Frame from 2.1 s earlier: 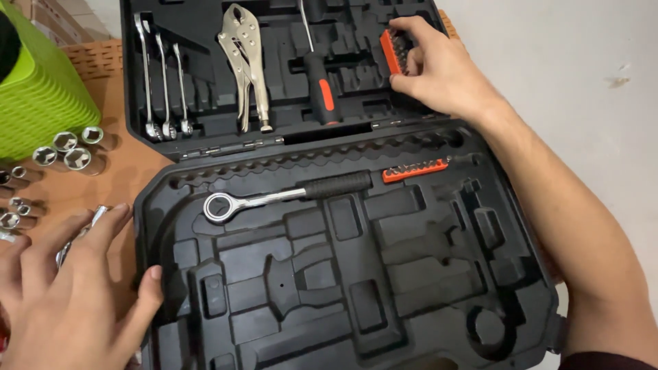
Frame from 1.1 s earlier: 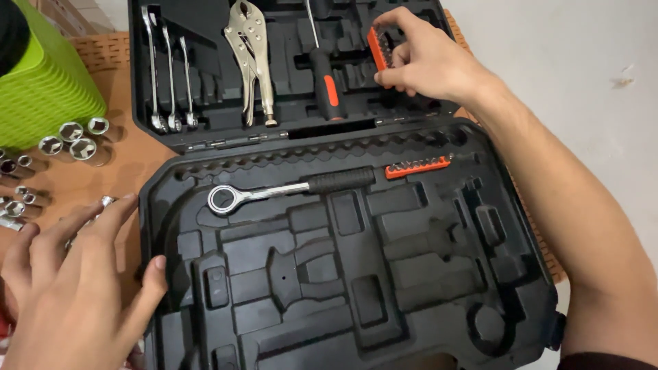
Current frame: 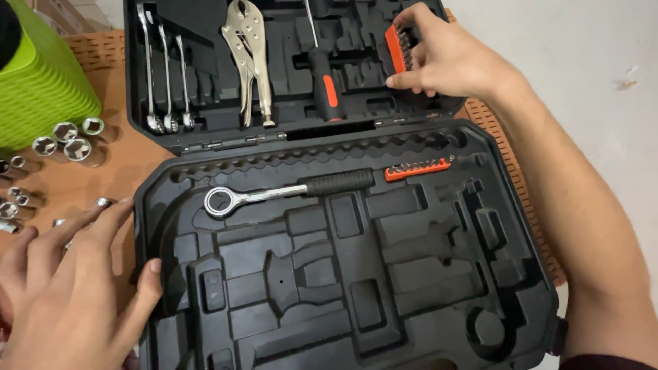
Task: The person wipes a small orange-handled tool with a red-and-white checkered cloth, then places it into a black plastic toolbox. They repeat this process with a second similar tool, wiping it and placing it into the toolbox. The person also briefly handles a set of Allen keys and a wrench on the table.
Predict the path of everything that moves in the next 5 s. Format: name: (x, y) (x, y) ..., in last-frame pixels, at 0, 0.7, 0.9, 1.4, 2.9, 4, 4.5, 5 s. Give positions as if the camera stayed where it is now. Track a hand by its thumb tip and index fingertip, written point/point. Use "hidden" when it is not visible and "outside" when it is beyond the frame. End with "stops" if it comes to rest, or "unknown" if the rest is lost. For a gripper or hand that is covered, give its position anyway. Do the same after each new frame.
orange screwdriver bit holder: (397, 51) (398, 58) (401, 68) (399, 62) (398, 52) (339, 60) outside (441, 10)
left hand: (152, 267)/(123, 203) (152, 268)/(120, 205) (154, 265)/(118, 204) (153, 270)/(124, 202) (152, 250)/(149, 224) (146, 232)/(138, 212) (125, 209)/(108, 205) (236, 115)/(226, 105)
right hand: (390, 84)/(397, 34) (396, 53)/(395, 31) (401, 62)/(399, 45) (400, 54)/(396, 37) (399, 48)/(393, 29) (335, 54)/(341, 39) outside (449, 4)/outside

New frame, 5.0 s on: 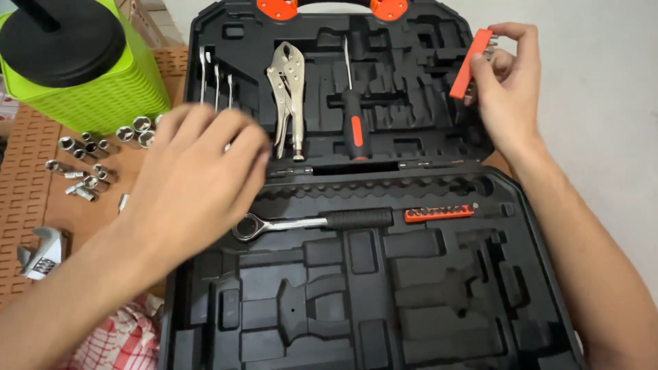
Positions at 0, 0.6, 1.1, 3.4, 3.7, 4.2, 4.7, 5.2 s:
orange screwdriver bit holder: (472, 64) (472, 68) (478, 61) (468, 128) (467, 122) (375, 272) outside (290, 251)
black and orange screwdriver: (352, 106) (354, 98) (353, 109) (352, 124) stops
left hand: (266, 155)/(258, 145) (344, 128)/(357, 130) (325, 114)/(340, 105) (212, 229)/(201, 223) (197, 222)/(190, 216) (199, 237)/(196, 237) (175, 225)/(169, 231) (182, 225)/(174, 229)
right hand: (479, 59)/(489, 38) (480, 64)/(490, 42) (484, 57)/(498, 37) (488, 136)/(499, 140) (474, 123)/(488, 127) (405, 287)/(379, 260) outside/(279, 362) (303, 256)/(300, 242)

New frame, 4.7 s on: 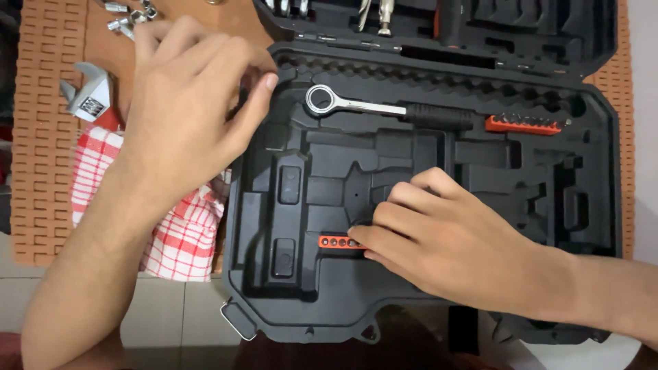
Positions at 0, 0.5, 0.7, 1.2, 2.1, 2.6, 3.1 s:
orange screwdriver bit holder: (352, 243) (378, 131) (355, 137) (354, 137) (596, 106) (621, 94) (643, 86)
left hand: (268, 71)/(261, 77) (271, 76)/(264, 79) (272, 80)/(263, 80) (309, 133)/(306, 117) (293, 108)/(290, 103) (294, 106)/(293, 98) (285, 111)/(289, 98)
right hand: (367, 246)/(360, 233) (392, 139)/(393, 122) (366, 143)/(364, 125) (398, 150)/(404, 135) outside outside outside

